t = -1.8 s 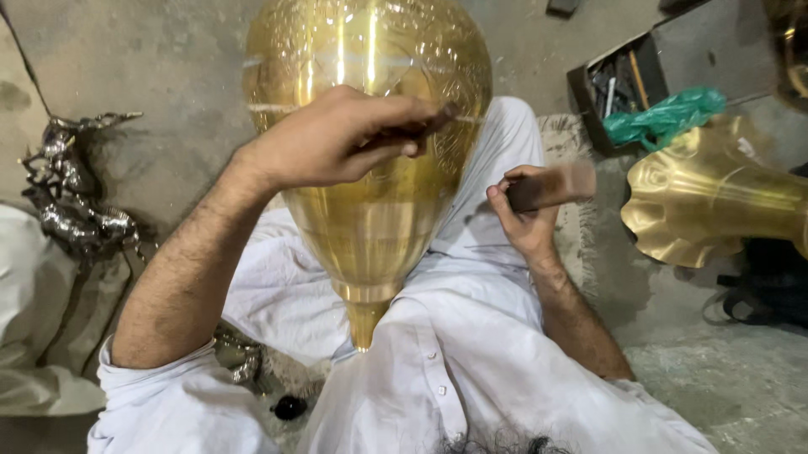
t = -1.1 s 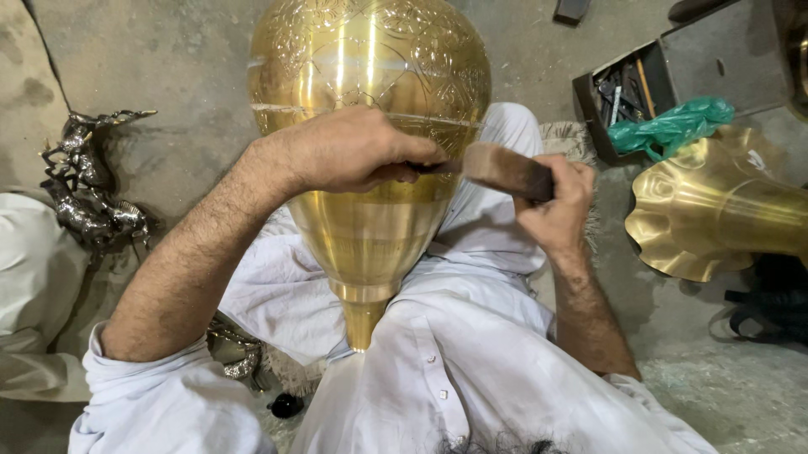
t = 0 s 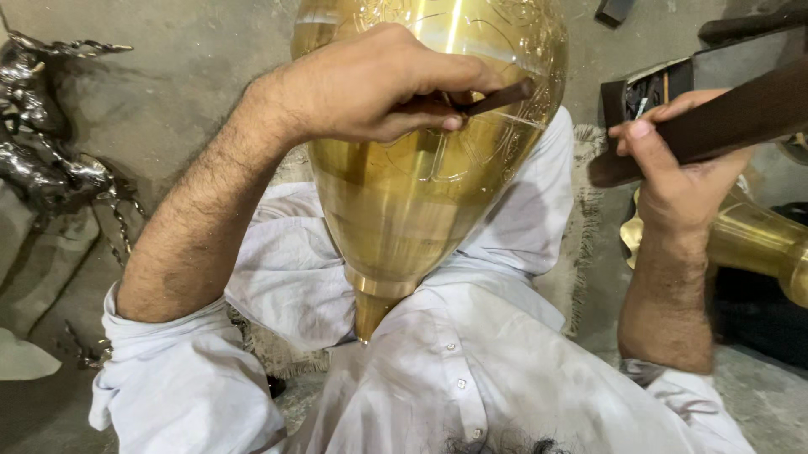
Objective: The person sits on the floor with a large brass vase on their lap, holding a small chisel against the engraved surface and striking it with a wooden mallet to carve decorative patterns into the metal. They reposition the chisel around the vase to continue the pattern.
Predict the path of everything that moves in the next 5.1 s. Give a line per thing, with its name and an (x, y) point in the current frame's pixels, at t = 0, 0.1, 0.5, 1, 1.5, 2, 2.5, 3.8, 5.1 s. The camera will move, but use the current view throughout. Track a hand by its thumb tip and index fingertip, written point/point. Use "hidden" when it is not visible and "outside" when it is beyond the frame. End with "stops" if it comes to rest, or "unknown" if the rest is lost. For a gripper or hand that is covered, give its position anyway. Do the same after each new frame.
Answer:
small metal chisel: (497, 98) (501, 101) (505, 100) (511, 102) (506, 106) (500, 108) (494, 109) (472, 122) (462, 110)
dark wooden mallet bar: (713, 126) (683, 95) (714, 124) (693, 90) (695, 68) (728, 96) (699, 105) (602, 91) (706, 54)
left hand: (457, 126)/(510, 80) (459, 130)/(506, 88) (464, 129)/(505, 92) (471, 133)/(508, 99) (468, 138)/(497, 102) (460, 139)/(479, 105) (455, 138)/(473, 110) (437, 147)/(474, 106) (432, 139)/(464, 97)
right hand: (618, 131)/(650, 123) (618, 121)/(650, 112) (654, 113)/(687, 102) (625, 111)/(657, 92) (607, 103)/(639, 81) (604, 104)/(640, 93) (593, 105)/(632, 84) (584, 102)/(618, 85) (604, 99)/(641, 76)

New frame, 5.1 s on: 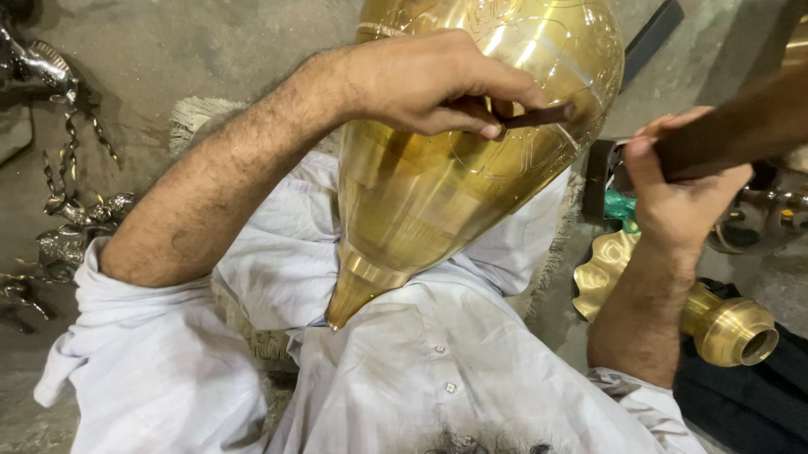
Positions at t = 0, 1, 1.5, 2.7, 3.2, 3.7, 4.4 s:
small metal chisel: (535, 117) (520, 102) (478, 70) (442, 78) (439, 81) (441, 86) (448, 86)
dark wooden mallet bar: (726, 132) (698, 75) (578, 28) outside (537, 5) (466, 26) outside
left hand: (496, 137)/(542, 106) (487, 128)/(529, 86) (464, 108)/(469, 69) (452, 114)/(440, 78) (448, 119)/(437, 77) (445, 122)/(437, 91) (454, 120)/(448, 72)
right hand: (633, 147)/(666, 136) (621, 105)/(669, 89) (603, 55)/(622, 32) (579, 13)/outside unknown

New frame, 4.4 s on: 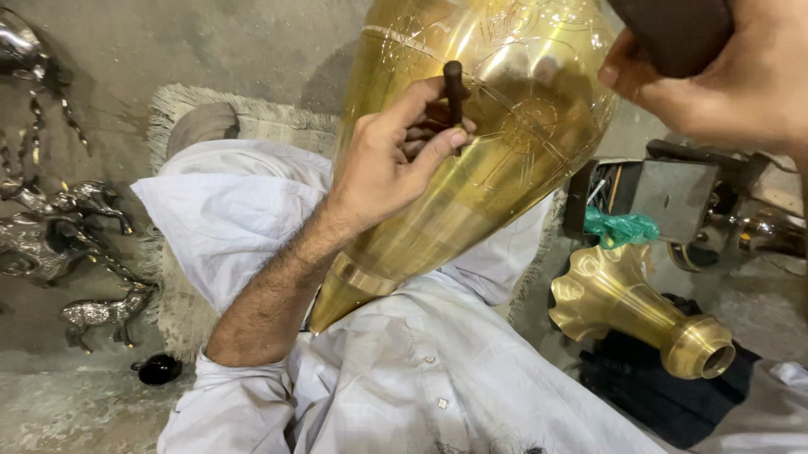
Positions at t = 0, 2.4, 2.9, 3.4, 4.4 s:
small metal chisel: (454, 98) (440, 119) (436, 129) (432, 140) (558, 107)
dark wooden mallet bar: (675, 28) hidden (507, 10) (596, 67) (713, 142)
left hand: (459, 133)/(456, 84) (452, 152)/(437, 111) (450, 158)/(440, 127) (448, 167)/(434, 140) (524, 139)/(562, 93)

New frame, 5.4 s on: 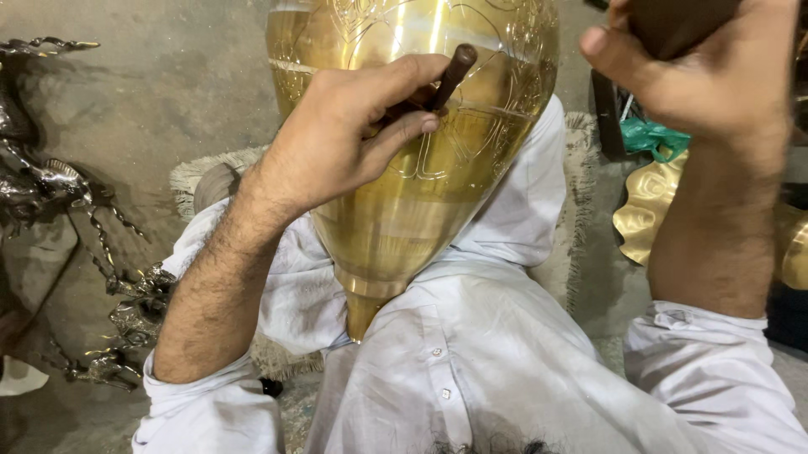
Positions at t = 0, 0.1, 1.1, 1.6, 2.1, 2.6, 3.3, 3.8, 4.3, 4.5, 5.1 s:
small metal chisel: (449, 81) (444, 92) (446, 93) (447, 89) (443, 106) (444, 107) (442, 106) (444, 114) (443, 126) (453, 121) (480, 162)
dark wooden mallet bar: (675, 21) (544, 35) (553, 25) (651, 19) (542, 45) (556, 52) (692, 30) (672, 41) (544, 70) (573, 72) (701, 141)
left hand: (435, 124)/(447, 67) (437, 124)/(443, 74) (430, 135)/(444, 74) (436, 134)/(445, 72) (432, 137)/(447, 77) (430, 143)/(451, 82) (428, 145)/(441, 90) (432, 150)/(450, 93) (431, 154)/(444, 106) (432, 158)/(450, 114) (434, 175)/(488, 155)
right hand: (592, 54)/(615, 1) (589, 61)/(611, 10) (589, 52)/outside (614, 56)/(624, 12) (604, 57)/(618, 30) (584, 69)/(611, 31) (599, 69)/(621, 40) (580, 75)/(610, 44) (599, 85)/(616, 53) (586, 96)/(606, 66) (582, 131)/(617, 118)

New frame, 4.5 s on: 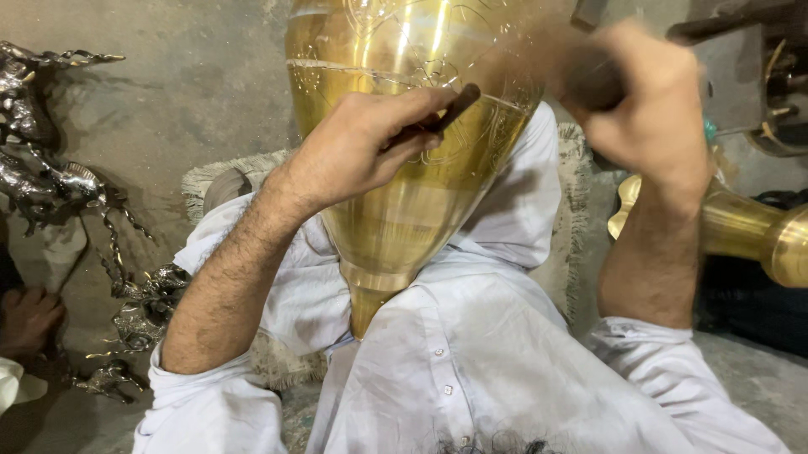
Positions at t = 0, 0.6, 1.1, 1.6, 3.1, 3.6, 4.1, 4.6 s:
small metal chisel: (454, 108) (479, 147) (480, 183) (487, 172) (449, 88) (248, 164) (313, 134) (317, 122)
dark wooden mallet bar: (562, 69) (680, 129) (548, 208) (562, 179) (608, 217) (552, 124) (553, 118) (552, 118)
left hand: (436, 143)/(452, 102) (437, 161)/(487, 141) (445, 174)/(483, 180) (445, 169)/(492, 165) (427, 105)/(470, 68) (268, 172)/(242, 150) (342, 150)/(315, 121) (342, 143)/(320, 109)
right hand: (574, 91)/(591, 62) (573, 125)/(603, 113) (540, 189)/(560, 184) (522, 195)/(544, 184) (538, 194)/(563, 188) (509, 161)/(512, 156) (510, 154)/(516, 155) (510, 153)/(517, 153)

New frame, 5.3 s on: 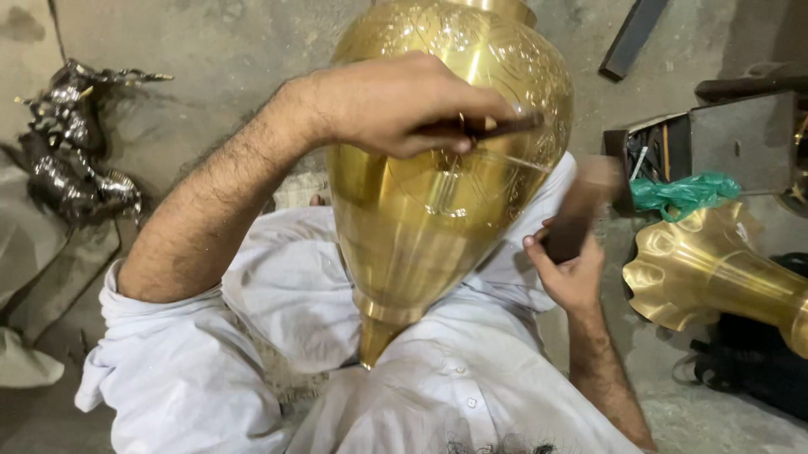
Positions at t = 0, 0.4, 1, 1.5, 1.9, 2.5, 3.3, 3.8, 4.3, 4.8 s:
small metal chisel: (505, 127) (513, 166) (508, 172) (508, 188) (504, 186) (496, 185) (486, 186) (478, 184) (479, 186) (473, 181)
dark wooden mallet bar: (577, 212) (601, 199) (685, 248) (685, 267) (676, 264) (591, 230) (665, 257) (671, 257) (670, 270) (676, 268)
left hand: (470, 151)/(524, 116) (469, 173)/(518, 162) (469, 175)/(513, 169) (463, 178)/(501, 177) (460, 177)/(502, 177) (454, 180)/(497, 180) (449, 179)/(491, 184) (439, 176)/(481, 181) (442, 179)/(488, 181) (436, 174)/(479, 178)
right hand: (530, 237)/(545, 223) (560, 217)/(602, 205) (585, 211)/(628, 206) (582, 212)/(627, 211) (579, 202)/(620, 198) (572, 200)/(598, 194) (594, 196)/(643, 198) (598, 205)/(642, 206) (587, 192)/(626, 193) (586, 191)/(639, 190)

